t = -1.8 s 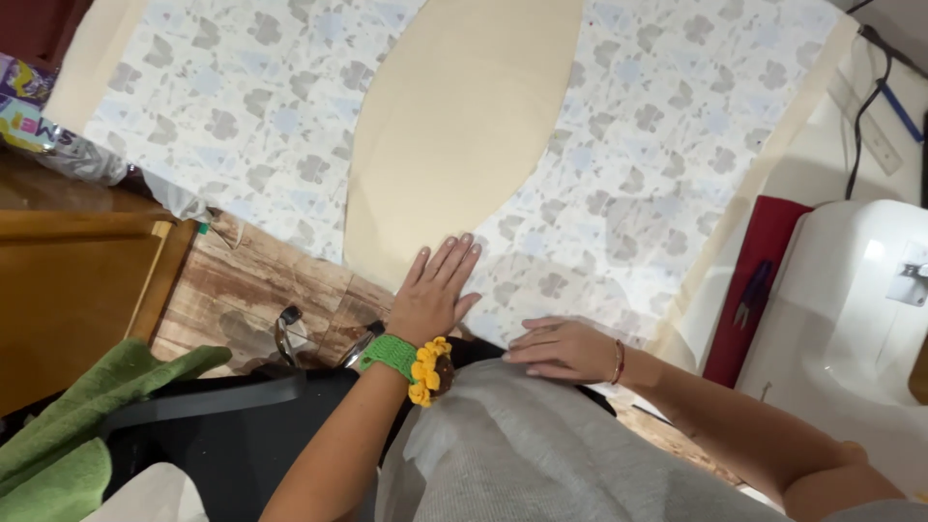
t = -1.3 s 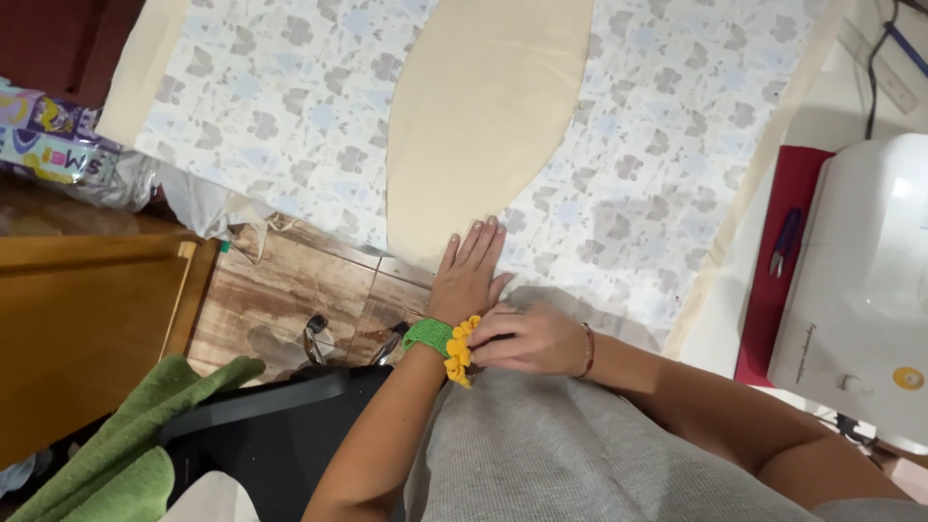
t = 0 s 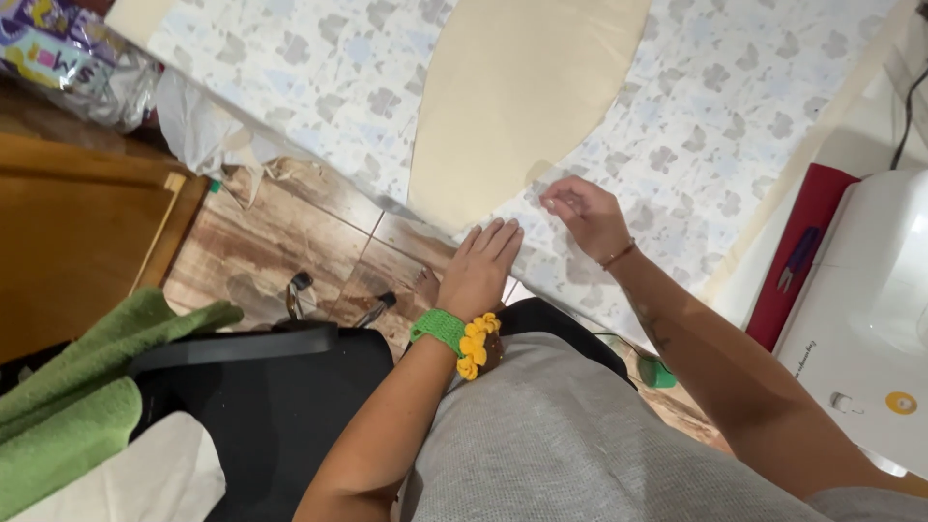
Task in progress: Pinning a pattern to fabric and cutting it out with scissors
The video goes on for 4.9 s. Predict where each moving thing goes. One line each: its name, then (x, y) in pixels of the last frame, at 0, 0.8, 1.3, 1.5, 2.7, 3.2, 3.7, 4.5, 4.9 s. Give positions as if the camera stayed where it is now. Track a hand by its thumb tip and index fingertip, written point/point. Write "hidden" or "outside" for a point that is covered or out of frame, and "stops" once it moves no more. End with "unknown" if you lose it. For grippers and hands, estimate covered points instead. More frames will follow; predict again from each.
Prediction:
left hand: (510, 265)/(523, 233) (525, 262)/(523, 221) (528, 258)/(520, 218) (529, 254)/(523, 216) (533, 266)/(526, 277) (523, 266)/(519, 281) (462, 267)/(467, 272) (519, 19)/outside outside
right hand: (547, 198)/(544, 193) (537, 191)/(533, 191) (535, 191)/(531, 193) (536, 191)/(528, 197) (513, 342)/(507, 345) (486, 343)/(484, 343) (420, 322)/(408, 327) outside outside

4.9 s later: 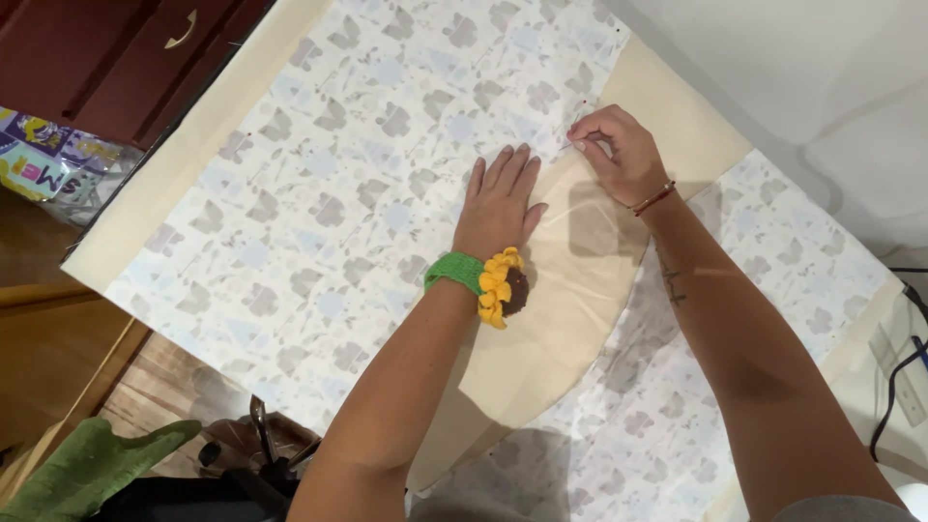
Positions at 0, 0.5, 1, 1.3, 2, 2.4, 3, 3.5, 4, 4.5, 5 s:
left hand: (543, 206)/(536, 160) (543, 205)/(540, 163) (542, 204)/(542, 162) (543, 204)/(542, 160) (545, 203)/(543, 158) (545, 204)/(542, 155) (553, 200)/(550, 157) (533, 224)/(528, 171) (504, 329)/(507, 276) (497, 342)/(505, 309) (496, 337)/(505, 312)
right hand: (579, 139)/(575, 134) (577, 140)/(571, 136) (579, 138)/(571, 136) (572, 138)/(564, 140) (569, 138)/(566, 145) (568, 138)/(562, 139) (564, 144)/(557, 145) (579, 160)/(565, 141) (483, 404)/(469, 399) (433, 478)/(428, 478) (436, 477)/(431, 475)

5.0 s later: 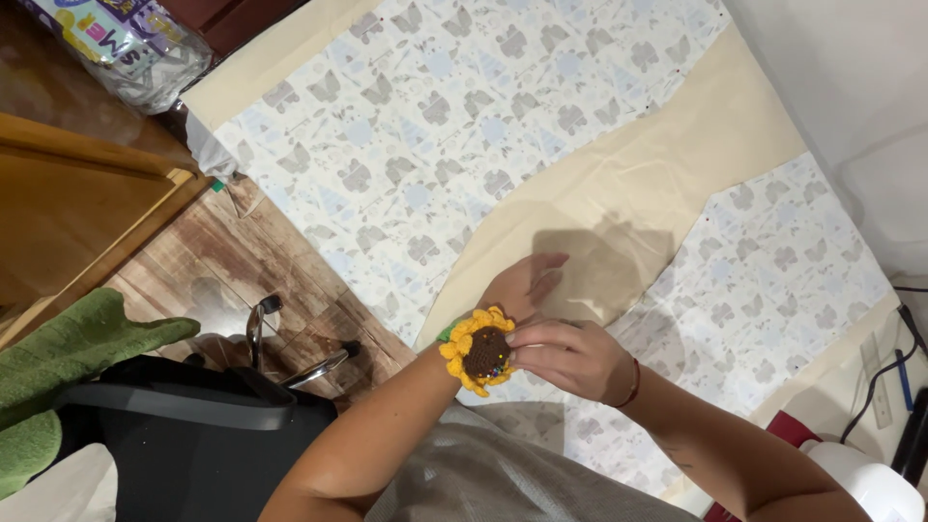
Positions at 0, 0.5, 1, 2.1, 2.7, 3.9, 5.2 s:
sewing pin: hidden (555, 156) (548, 161) (540, 169) (544, 164) hidden hidden
left hand: (559, 274)/(567, 256) (534, 226)/(525, 177) (531, 229)/(525, 181) (532, 223)/(530, 185) (507, 257)/(516, 209) (440, 373)/(425, 329) (449, 345)/(435, 305)
right hand: (519, 361)/(513, 359) (559, 155)/(559, 148) (556, 156)/(557, 150) (549, 166)/(542, 166) (537, 241)/(552, 214) outside/(377, 521) (447, 269)/(440, 270)

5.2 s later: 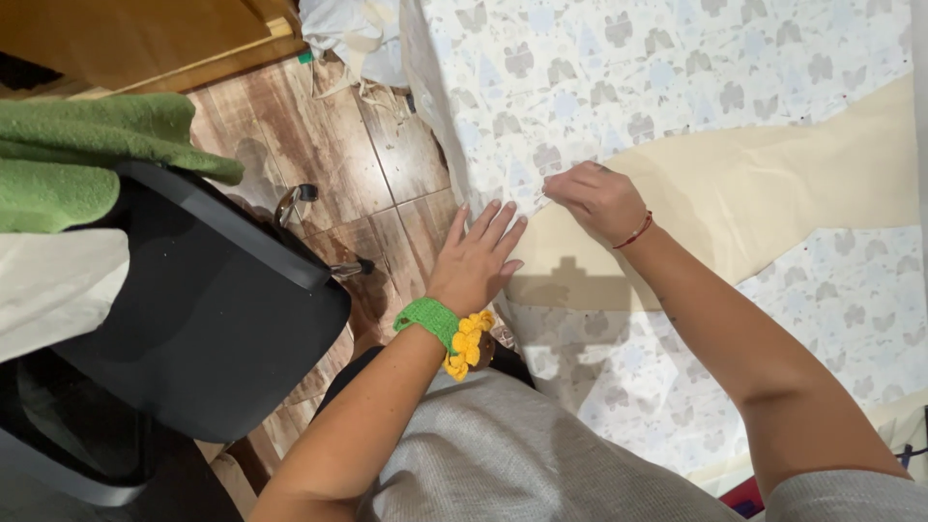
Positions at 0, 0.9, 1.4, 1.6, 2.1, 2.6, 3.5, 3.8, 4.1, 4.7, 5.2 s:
cream fabric with pinned floral pattern pieces: (696, 210) (696, 210) (696, 210) (696, 210) (696, 210) (696, 210) (696, 210) (696, 210) (725, 179) (721, 184) (708, 189)
left hand: (520, 265)/(524, 221) (521, 264)/(523, 222) (522, 259)/(523, 220) (519, 263)/(520, 227) (514, 265)/(515, 232) (500, 264)/(507, 242) (575, 114)/(611, 64) (642, 90)/(681, 49) (728, 70)/(771, 33) (801, 64)/(835, 29) (820, 60)/(848, 33)
right hand: (552, 190)/(545, 189) (542, 203)/(540, 200) (540, 200)/(533, 201) (544, 200)/(538, 194) (558, 219)/(544, 198) (644, 313)/(651, 294) (653, 323)/(686, 329) (692, 310)/(742, 317) (748, 286)/(803, 291) (818, 256)/(861, 263) (823, 258)/(861, 269)

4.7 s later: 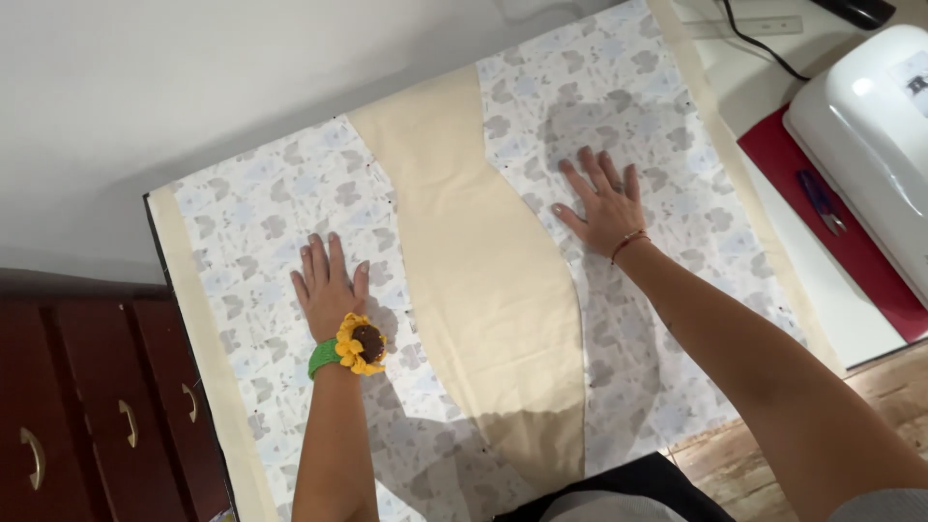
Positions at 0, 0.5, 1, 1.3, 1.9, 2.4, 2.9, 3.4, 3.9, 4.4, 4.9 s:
cream fabric with pinned floral pattern pieces: (478, 276) (482, 280) (496, 307) (496, 307) (496, 307) (496, 307) (496, 307) (496, 307) (496, 307) (513, 341) (538, 405)
left hand: (369, 267)/(334, 236) (366, 260)/(338, 231) (430, 375)/(401, 336) (606, 428)/(591, 375) (691, 493)/(692, 444) (730, 498)/(748, 451) outside outside (420, 443)/(385, 418) (412, 408)/(380, 382) (433, 426)/(405, 401)
right hand: (554, 208)/(559, 161) (556, 201)/(565, 157) (612, 346)/(612, 315) outside outside (748, 416)/(752, 370) (824, 411)/(822, 366) (710, 436)/(703, 385) (638, 365)/(644, 306) (600, 321)/(609, 273) unknown

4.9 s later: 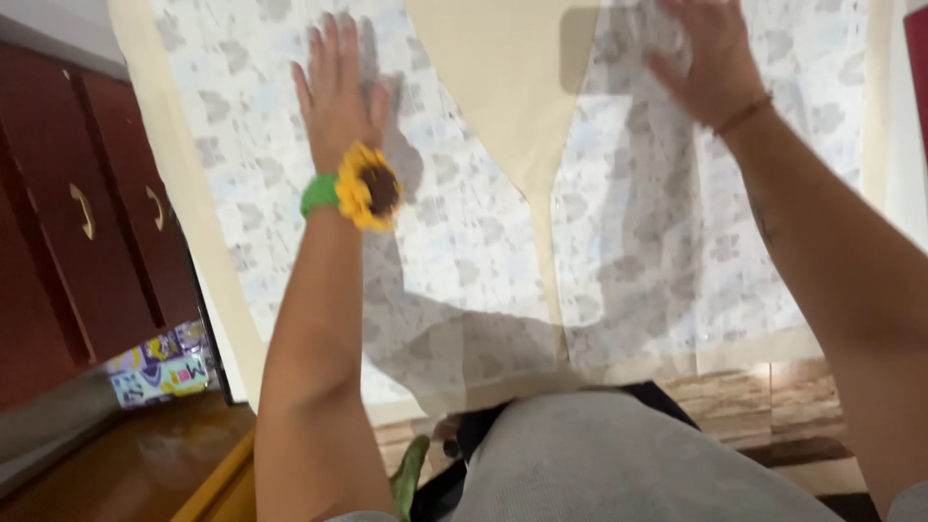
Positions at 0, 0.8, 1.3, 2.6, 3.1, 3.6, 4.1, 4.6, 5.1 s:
cream fabric with pinned floral pattern pieces: (515, 130) (530, 193) (533, 190) (533, 190) (533, 190) (533, 190) (533, 190) (531, 185) (533, 200)
left hand: (388, 83)/(355, 31) (526, 386)/(539, 340) (439, 359)/(421, 331) (332, 376)/(311, 352) (524, 298)/(512, 252) (524, 336)/(516, 287) (288, 398)/(239, 403) (269, 403)/(269, 405) (261, 415)/(269, 423)

